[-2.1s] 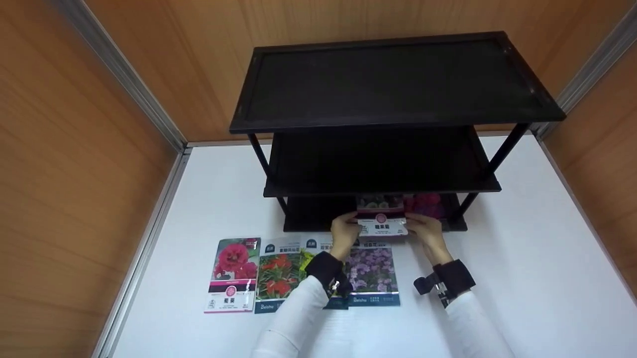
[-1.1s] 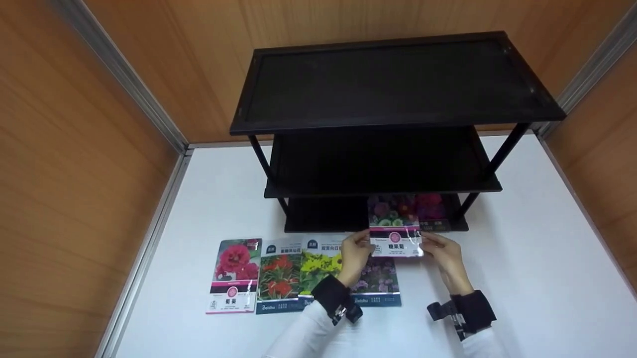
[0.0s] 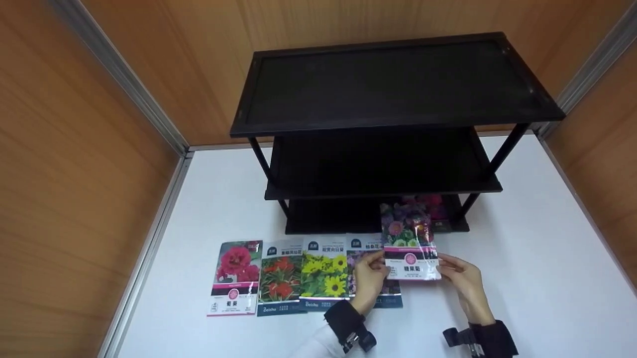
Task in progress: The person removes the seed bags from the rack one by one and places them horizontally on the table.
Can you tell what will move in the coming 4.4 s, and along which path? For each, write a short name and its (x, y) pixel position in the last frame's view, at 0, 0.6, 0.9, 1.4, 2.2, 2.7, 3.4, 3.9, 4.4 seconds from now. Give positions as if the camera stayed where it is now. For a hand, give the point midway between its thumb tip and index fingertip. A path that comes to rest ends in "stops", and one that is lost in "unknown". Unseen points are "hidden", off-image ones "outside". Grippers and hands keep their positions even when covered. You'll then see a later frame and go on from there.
pink and white seed packet with multicolored daisies: (409, 242) (413, 252) (416, 256) (417, 263) (421, 270) (423, 272) (419, 270) stops
left hand: (382, 261) (387, 272) (389, 276) (390, 282) (393, 288) (394, 290) (391, 289) stops
right hand: (435, 262) (440, 273) (441, 277) (442, 283) (444, 291) stops

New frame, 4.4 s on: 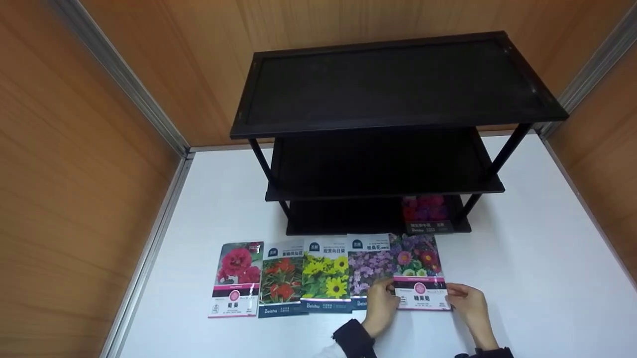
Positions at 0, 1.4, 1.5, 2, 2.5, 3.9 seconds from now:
left hand: (390, 291) (399, 252) (398, 249) (397, 239) (399, 229) (403, 222)
right hand: (445, 294) (451, 248) (452, 244) (451, 231) (453, 222) (446, 222)

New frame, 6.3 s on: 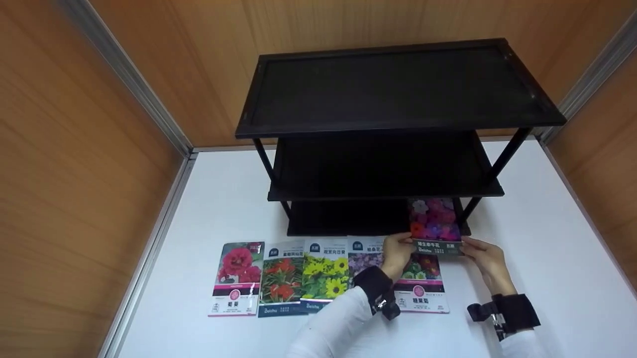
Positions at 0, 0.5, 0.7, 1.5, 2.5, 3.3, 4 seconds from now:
dark green seed packet with pink and purple petunias: hidden (438, 230) (441, 233) (452, 246) (464, 260) (462, 270) hidden

